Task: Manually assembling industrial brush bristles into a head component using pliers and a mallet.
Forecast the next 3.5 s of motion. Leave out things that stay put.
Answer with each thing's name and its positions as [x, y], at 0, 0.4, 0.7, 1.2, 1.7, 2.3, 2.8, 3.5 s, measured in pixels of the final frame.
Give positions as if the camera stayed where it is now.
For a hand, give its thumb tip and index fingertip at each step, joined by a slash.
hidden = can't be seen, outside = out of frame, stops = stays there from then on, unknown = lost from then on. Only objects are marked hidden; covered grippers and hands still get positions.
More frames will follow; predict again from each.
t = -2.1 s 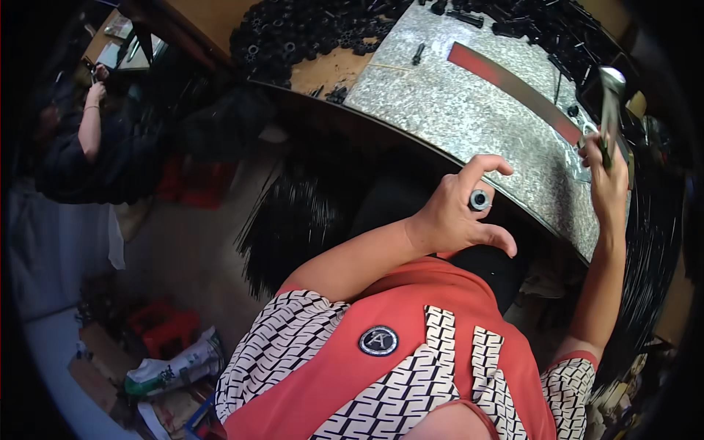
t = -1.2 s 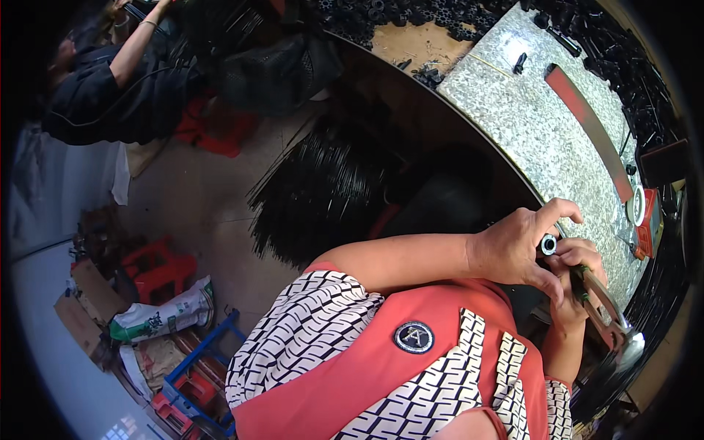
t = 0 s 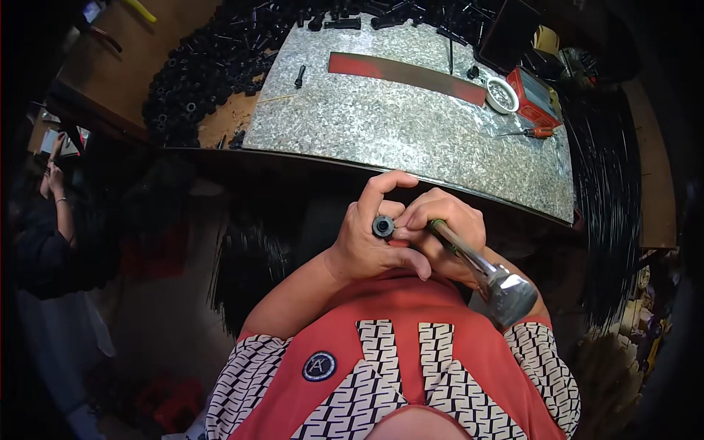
green-handled metal pincers: [479, 265] [407, 168] [412, 204] [409, 199] [416, 194] [408, 201] [409, 194] [403, 202]
black rib assembly with round hub: [383, 227] [328, 207] [306, 191] [324, 189] [332, 191] [331, 190] [333, 188] [327, 192]
left hand: [427, 275]/[403, 177] [369, 261]/[356, 153] [349, 227]/[334, 143] [384, 217]/[355, 157] [391, 214]/[363, 162] [401, 216]/[343, 159] [398, 212]/[348, 159] [380, 231]/[346, 158]
right hand: [396, 235]/[413, 220] [394, 236]/[401, 193] [452, 227]/[424, 181] [450, 209]/[417, 178] [459, 197]/[426, 171] [454, 212]/[416, 175] [463, 204]/[423, 169] [453, 217]/[422, 177]

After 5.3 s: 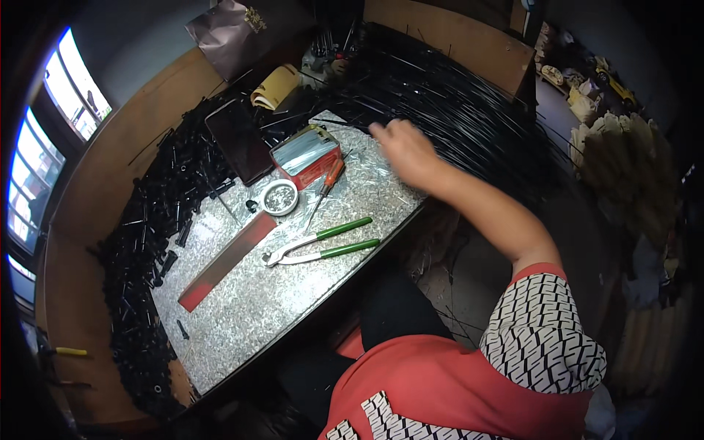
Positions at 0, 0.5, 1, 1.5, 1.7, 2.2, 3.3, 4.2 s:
bundle of thin black hinged ribs: hidden hidden [435, 95] [426, 63] [413, 35] [417, 18] [352, 4] [166, 204]
right hand: [384, 150]/[376, 128] [427, 115]/[428, 108] [431, 104]/[431, 98] [423, 71]/[423, 72] [405, 43]/[415, 42] [422, 23]/[420, 19] [362, 12]/[377, 19] [226, 195]/[234, 176]

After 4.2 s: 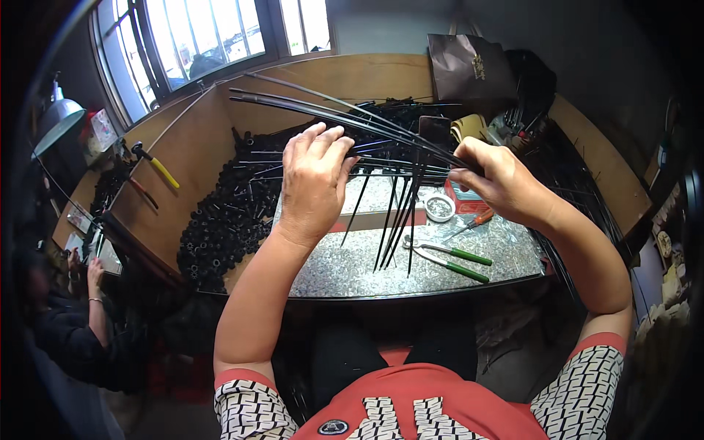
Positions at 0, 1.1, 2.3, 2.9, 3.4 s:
bundle of thin black hinged ribs: [416, 148] [376, 166] [374, 195] [365, 276] [385, 260]
left hand: [350, 156]/[348, 139] [400, 211]/[314, 172] [373, 156]/[377, 138] [367, 309]/[389, 262] [398, 316]/[405, 271]
right hand: [456, 175]/[467, 169] [413, 186]/[418, 171] [421, 291]/[417, 298] [385, 327]/[389, 325] [415, 344]/[418, 339]

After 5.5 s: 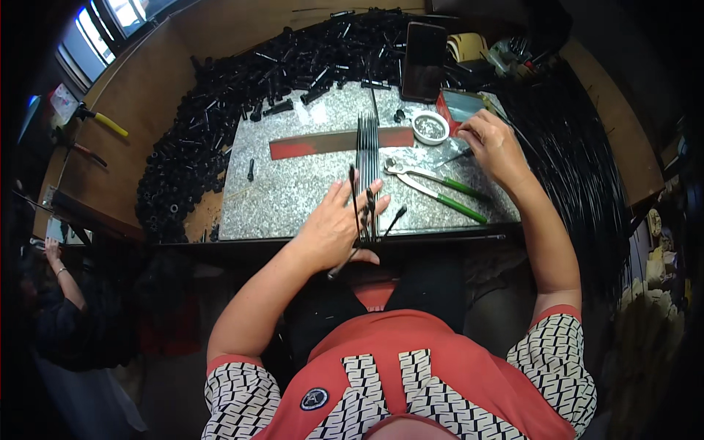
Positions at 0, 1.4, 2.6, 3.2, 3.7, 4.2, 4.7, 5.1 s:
bundle of thin black hinged ribs: [367, 187] [348, 179] [349, 173] stops
left hand: [378, 257]/[388, 196] [360, 250]/[367, 193] [362, 249]/[365, 188] [361, 249]/[362, 185] stops
right hand: [468, 132]/[470, 129] [488, 116]/[485, 114] [444, 111]/[428, 100] [397, 126]/[380, 117] stops

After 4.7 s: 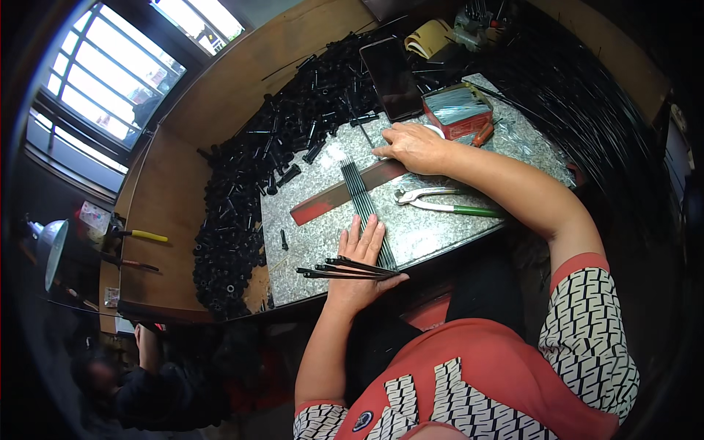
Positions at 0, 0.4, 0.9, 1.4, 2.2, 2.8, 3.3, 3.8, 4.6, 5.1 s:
right hand: [393, 153]/[376, 151] [392, 154]/[377, 152] [389, 155]/[373, 153] [382, 152]/[364, 152] [381, 156]/[362, 153] [376, 152]/[361, 148] [388, 137]/[370, 135] [478, 99]/[474, 100] [383, 152]/[367, 148] [379, 154]/[367, 150]

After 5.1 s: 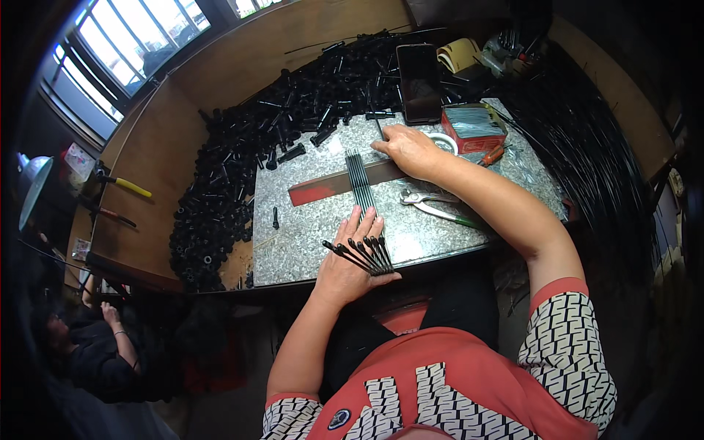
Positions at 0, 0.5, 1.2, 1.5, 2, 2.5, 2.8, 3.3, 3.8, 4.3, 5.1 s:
bundle of thin black hinged ribs: hidden [364, 206] [363, 205] [363, 205] [363, 205] [363, 205] [363, 206] [364, 208] [363, 224] [363, 250] [352, 248]
right hand: [389, 151]/[377, 145] [387, 150]/[379, 146] [379, 150]/[368, 146] [375, 150]/[364, 146] [377, 151]/[364, 146] [374, 151]/[364, 147] [375, 152]/[363, 147] [453, 113]/[440, 104] [480, 121]/[483, 117] [455, 215]/[430, 205] [452, 218]/[420, 211]

